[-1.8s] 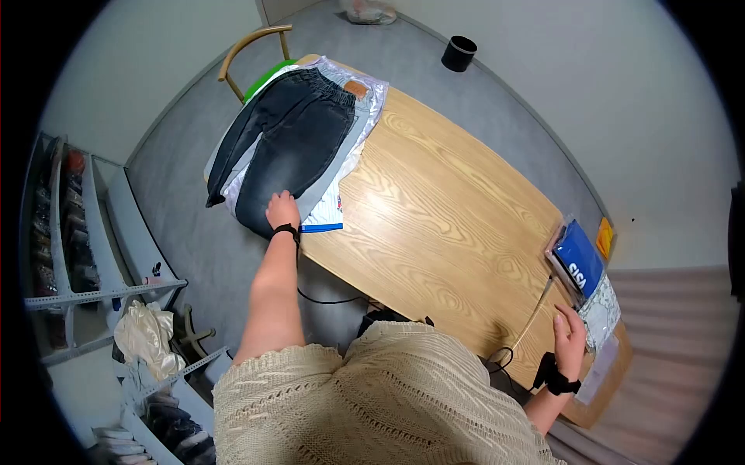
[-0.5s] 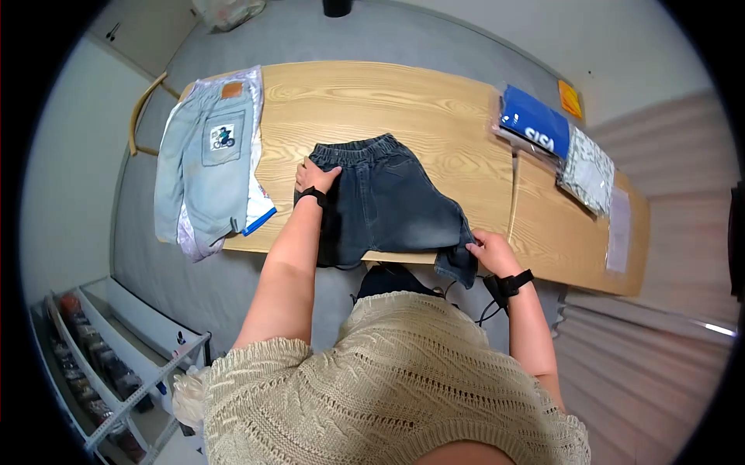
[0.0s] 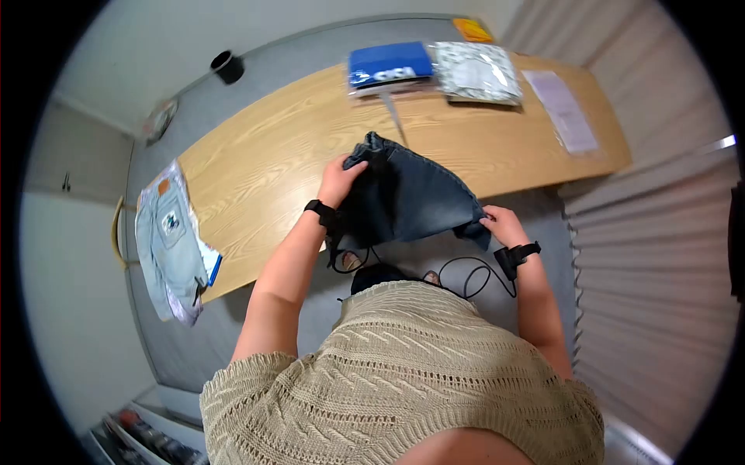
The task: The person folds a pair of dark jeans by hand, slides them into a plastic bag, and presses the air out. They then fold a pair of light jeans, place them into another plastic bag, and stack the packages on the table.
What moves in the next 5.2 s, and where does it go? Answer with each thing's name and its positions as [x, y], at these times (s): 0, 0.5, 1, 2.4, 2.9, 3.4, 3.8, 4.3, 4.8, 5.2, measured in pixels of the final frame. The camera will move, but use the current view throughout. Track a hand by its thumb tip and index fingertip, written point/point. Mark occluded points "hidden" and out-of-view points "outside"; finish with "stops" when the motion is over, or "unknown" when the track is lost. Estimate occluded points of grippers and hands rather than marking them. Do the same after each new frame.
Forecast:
dark denim jeans: [402, 195] [574, 256] [581, 252] [579, 253] [560, 230] [519, 176] [393, 186] [331, 183] [325, 175] [324, 176]
left hand: [365, 161]/[362, 159] [597, 247]/[597, 234] [585, 200]/[579, 189] [601, 233]/[632, 216] [594, 219]/[600, 195] [590, 174]/[584, 152] [270, 137]/[262, 138] [231, 186]/[225, 195] [314, 197]/[309, 182] [268, 168]/[267, 159]
right hand: [481, 218]/[481, 212] [592, 263]/[604, 244] [620, 257]/[615, 248] [586, 235]/[585, 219] [557, 234]/[568, 219] [521, 233]/[532, 217] [495, 212]/[496, 206] [434, 131]/[440, 128] [425, 145]/[431, 136] [403, 136]/[406, 132]

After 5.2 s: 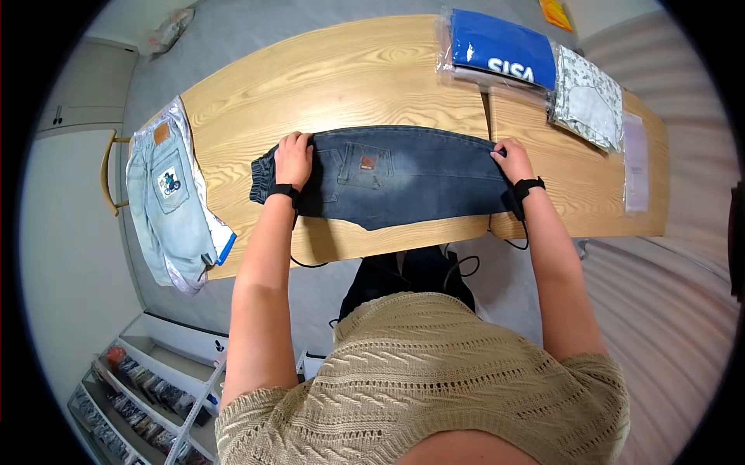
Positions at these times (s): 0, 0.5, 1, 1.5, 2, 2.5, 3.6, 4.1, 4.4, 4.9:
left hand: [310, 143]/[309, 130] [305, 133]/[299, 131] [367, 195]/[356, 180] [366, 202]/[362, 181] [375, 219]/[377, 209] [373, 227]/[378, 211] [363, 187]/[353, 191] [362, 188]/[356, 185] [363, 197]/[366, 187] [362, 200]/[368, 187]
right hand: [493, 149]/[498, 145] [495, 138]/[503, 139] [500, 165]/[511, 171] [506, 145]/[509, 153] [510, 163]/[520, 153] [401, 212]/[393, 199] [453, 177]/[466, 181] [514, 173]/[526, 169] [507, 176]/[505, 174] [515, 200]/[509, 182]

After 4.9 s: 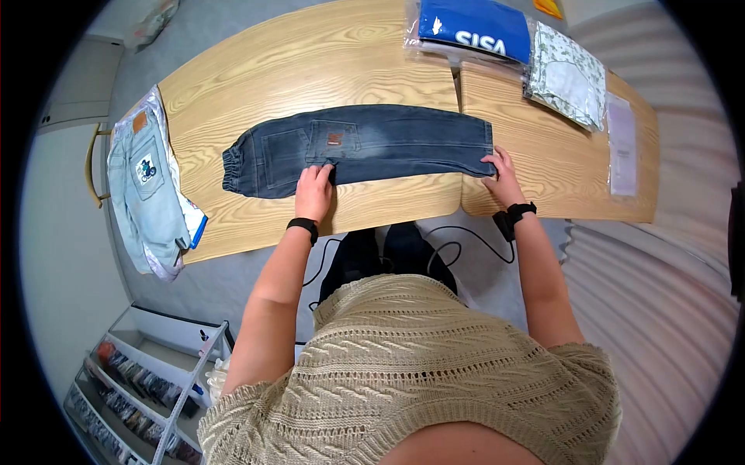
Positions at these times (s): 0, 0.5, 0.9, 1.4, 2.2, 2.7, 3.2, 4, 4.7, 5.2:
dark denim jeans: [357, 144] [358, 143] [358, 144] [309, 147] [307, 148] [302, 149] [296, 150] [292, 155] [295, 153] [289, 155]
left hand: [326, 177]/[331, 163] [325, 176]/[331, 163] [324, 178]/[330, 164] [322, 179]/[327, 164] [320, 183]/[327, 167] [323, 187]/[329, 174] [314, 187]/[321, 174] [242, 172]/[225, 169] [245, 166]/[234, 160] [236, 171]/[226, 168]
right hand: [488, 176]/[481, 157] [484, 147]/[492, 148] [488, 144]/[489, 147] [337, 151]/[344, 132] [335, 165]/[316, 145] [320, 157]/[311, 133] [251, 200]/[236, 181] [340, 177]/[322, 147] [349, 174]/[327, 150] [348, 176]/[323, 158]

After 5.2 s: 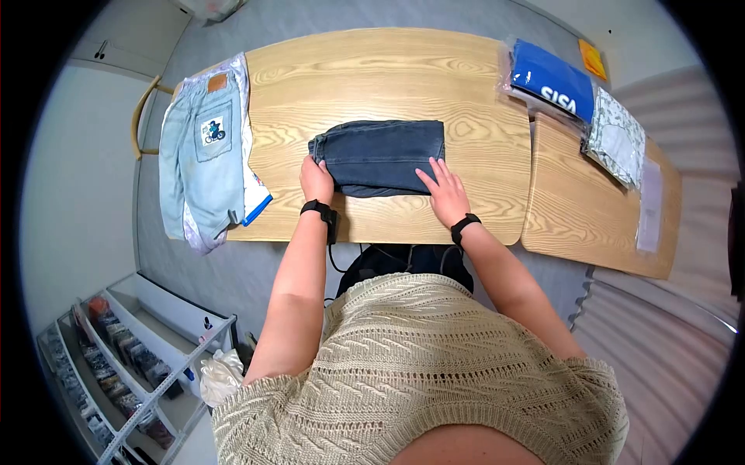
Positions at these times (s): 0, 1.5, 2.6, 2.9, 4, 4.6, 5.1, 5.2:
dark denim jeans: [378, 158] [389, 168] [507, 178] stops
clear plastic bag: hidden hidden [658, 222] [658, 212] [632, 247] [499, 203] [412, 136] [393, 124]
left hand: [322, 158]/[312, 153] [337, 175]/[321, 174] [454, 171]/[434, 166] [463, 180]/[440, 166] [632, 207]/[629, 194] [437, 158]/[444, 127] [339, 151]/[335, 136] [340, 160]/[333, 143]
right hand: [434, 190]/[419, 168] [432, 173]/[434, 170] [630, 257]/[633, 257] [638, 236]/[641, 235] [627, 244]/[626, 245] [589, 206]/[581, 203] [543, 216]/[537, 228] [529, 203]/[516, 206]

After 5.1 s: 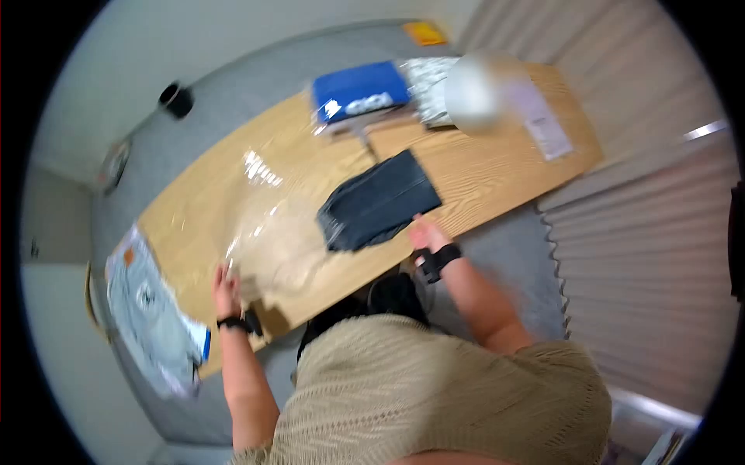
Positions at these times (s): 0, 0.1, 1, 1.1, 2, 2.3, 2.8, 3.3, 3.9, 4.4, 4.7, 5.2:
dark denim jeans: [380, 203] [379, 203] [380, 199] [387, 194] [318, 248] [332, 263] [320, 265] [300, 253] [280, 243] [303, 265] [334, 255] [323, 240]
clear plastic bag: [270, 227] [252, 227] [254, 234] [255, 236] [243, 234] [247, 229] [249, 222] [255, 223] [248, 213] [259, 212] [255, 209] [210, 245]
left hand: [227, 272]/[220, 261] [233, 277]/[224, 266] [298, 297]/[294, 272] [303, 299]/[298, 275] [278, 276]/[269, 252] [274, 271]/[262, 247] [279, 279]/[276, 255] [283, 280]/[282, 257] [270, 285]/[269, 290] [252, 278]/[254, 285] [235, 278]/[236, 284] [209, 313]/[213, 320]
right hand: [415, 213]/[417, 228] [406, 209]/[400, 218] [398, 198]/[402, 190] [405, 191]/[405, 182] [354, 256]/[337, 233] [347, 248]/[339, 237] [328, 245]/[320, 239] [305, 235]/[298, 227] [299, 246]/[294, 227] [330, 252]/[313, 236] [359, 231]/[341, 226] [307, 209]/[299, 210]

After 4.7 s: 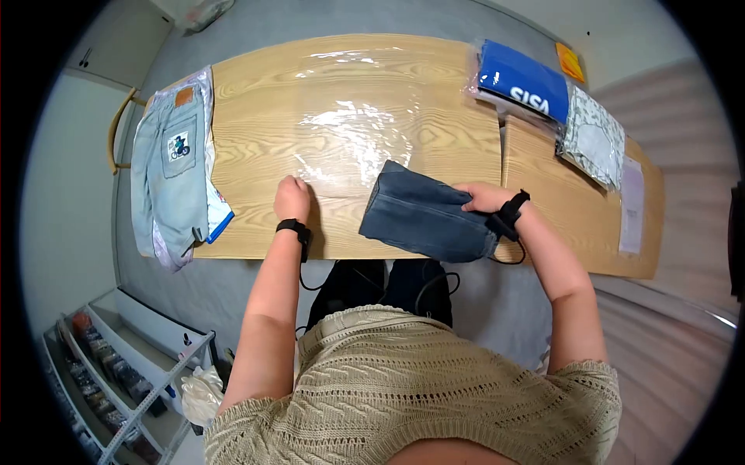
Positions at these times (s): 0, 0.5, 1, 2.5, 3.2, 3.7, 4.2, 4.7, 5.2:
dark denim jeans: [426, 215] [425, 194] [419, 195] [371, 214] [377, 208] [374, 215] stops
clear plastic bag: [356, 119] [283, 127] [298, 118] stops
left hand: [299, 176]/[296, 182] [244, 196]/[244, 205] [317, 201]/[312, 188] [249, 216]/[246, 193] [266, 208]/[265, 210] [268, 213]/[264, 218] [262, 201]/[259, 181] [266, 202]/[268, 198] [266, 204]/[253, 217]
right hand: [463, 208]/[446, 191] [430, 155]/[419, 151] [469, 173]/[482, 168] [477, 214]/[488, 196] [421, 178]/[424, 149] [402, 205]/[385, 186] stops

